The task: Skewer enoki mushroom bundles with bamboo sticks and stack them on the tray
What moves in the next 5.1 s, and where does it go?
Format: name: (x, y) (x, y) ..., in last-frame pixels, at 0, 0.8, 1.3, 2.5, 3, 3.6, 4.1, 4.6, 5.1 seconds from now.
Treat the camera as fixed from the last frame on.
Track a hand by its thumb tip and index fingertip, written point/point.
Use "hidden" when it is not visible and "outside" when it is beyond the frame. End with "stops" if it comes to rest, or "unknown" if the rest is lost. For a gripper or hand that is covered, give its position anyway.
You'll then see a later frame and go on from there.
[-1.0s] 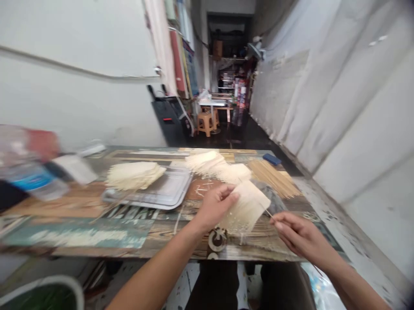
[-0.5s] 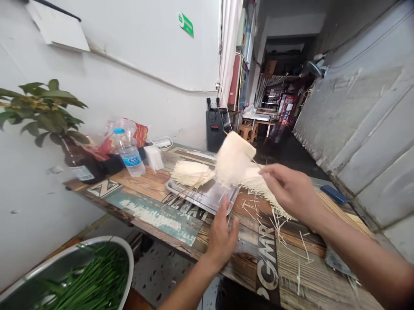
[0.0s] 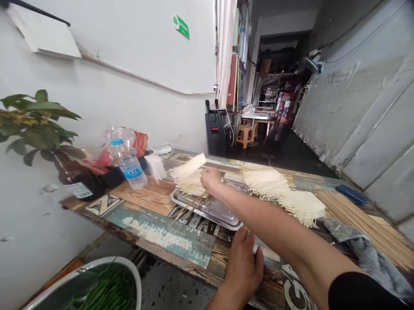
skewered enoki mushroom bundle: (221, 173) (196, 178) stops
small enoki mushroom bundle: (303, 205) (303, 205) (304, 209) (297, 190) (312, 230) (318, 266) stops
left hand: (258, 253)/(263, 230) (277, 238)/(280, 236) (324, 211)/(317, 196) (321, 182)/(305, 180) (338, 225)/(324, 222) (352, 259)/(352, 248) (308, 203)/(302, 195) (348, 265)/(326, 234) (339, 255)/(325, 248)

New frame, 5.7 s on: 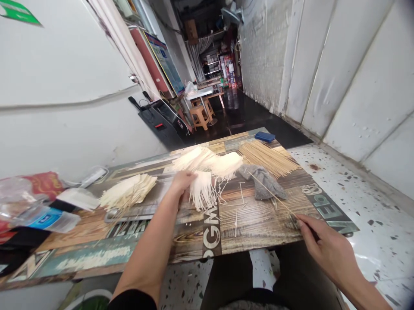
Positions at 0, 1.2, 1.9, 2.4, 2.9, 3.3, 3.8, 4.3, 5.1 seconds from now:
wide enoki mushroom bundle: (227, 164) (225, 163) (222, 216) (232, 209) (232, 205) stops
bamboo skewer: (275, 196) (272, 196) (276, 210) (282, 223) (264, 230) (264, 224) (260, 231) stops
left hand: (199, 176)/(196, 175) (233, 152)/(231, 152) (236, 205)/(234, 203) (241, 227)/(242, 201) (240, 212)/(238, 195) (239, 208)/(238, 193) stops
right hand: (303, 224)/(296, 217) (302, 220)/(294, 215) (297, 237)/(292, 223) (307, 265)/(295, 239) (296, 284)/(280, 253) (288, 268)/(275, 239) (293, 279)/(274, 254) (294, 284)/(274, 257) (293, 285)/(274, 257)

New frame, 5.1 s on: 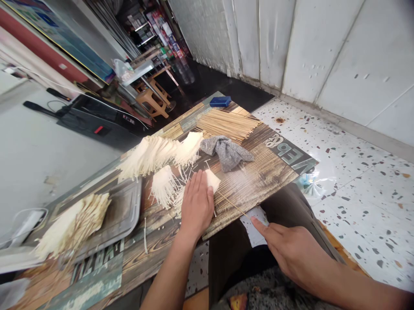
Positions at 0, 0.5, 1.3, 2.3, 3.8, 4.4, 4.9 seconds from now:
bamboo skewer: (233, 204) (233, 205) (231, 204) (228, 203) (225, 200) (223, 198) (221, 196)
left hand: (210, 187)/(205, 173) (210, 187)/(205, 173) (211, 188)/(206, 173) (214, 196)/(206, 176) (222, 204)/(213, 180) stops
right hand: (272, 237)/(251, 220) (270, 236)/(251, 219) (268, 238)/(247, 219) (260, 236)/(242, 217) (252, 233)/(236, 213) (247, 225)/(232, 208) (238, 218)/(227, 204)

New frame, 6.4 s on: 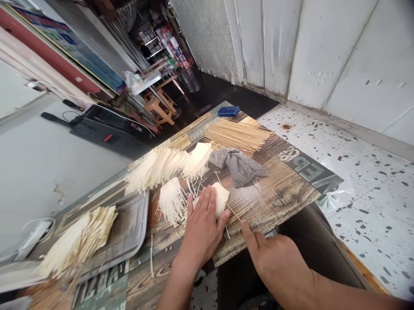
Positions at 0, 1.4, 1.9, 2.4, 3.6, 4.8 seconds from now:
wide enoki mushroom bundle: (212, 201) (213, 201) (166, 212) outside (166, 200) (186, 231)
bamboo skewer: (234, 213) (233, 203) hidden hidden (182, 180) (199, 198)
left hand: (226, 211)/(217, 188) (229, 212)/(210, 189) (151, 230)/(148, 209) outside (113, 239)/(144, 194) (121, 257)/(179, 222)
right hand: (258, 243)/(244, 224) (247, 222)/(237, 215) unknown

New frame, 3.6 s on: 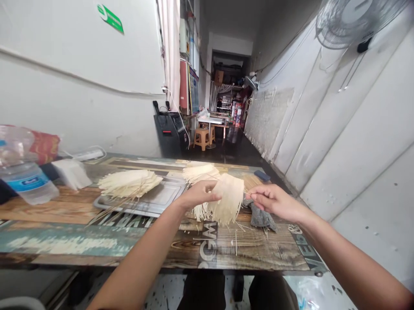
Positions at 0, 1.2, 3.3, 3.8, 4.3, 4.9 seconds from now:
wide enoki mushroom bundle: (227, 197) (228, 221) (126, 180) stops
bamboo skewer: (246, 194) (246, 208) (113, 209) hidden hidden hidden
left hand: (223, 195)/(226, 187) (233, 203)/(243, 210) (123, 166)/(117, 166) (212, 181)/(212, 181) (236, 190)/(235, 185) (238, 185)/(235, 181)
right hand: (250, 196)/(246, 202) (250, 208)/(258, 216) (170, 178)/(172, 177) (262, 198)/(264, 195) (259, 197)/(262, 194) (289, 230)/(287, 234)

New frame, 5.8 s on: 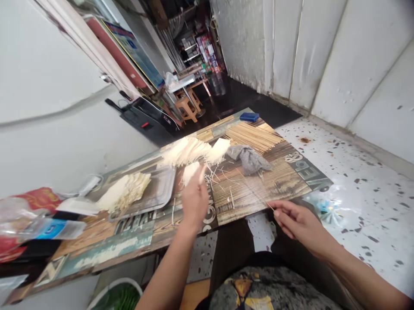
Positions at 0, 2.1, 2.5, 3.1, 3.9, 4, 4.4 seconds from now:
small enoki mushroom bundle: (190, 173) (193, 174) (205, 175) (222, 177) stops
flat enoki mushroom bundle: (204, 183) (230, 188) stops
bamboo skewer: (254, 193) (260, 201) (264, 201) (267, 201) (268, 204) stops
left hand: (203, 180)/(205, 168) (190, 164)/(190, 163) unknown
right hand: (274, 209)/(269, 206) (279, 220)/(272, 215) (281, 220)/(275, 214) (285, 221)/(278, 215) (284, 224)/(275, 215) (283, 226)/(274, 216) (285, 230)/(275, 218)

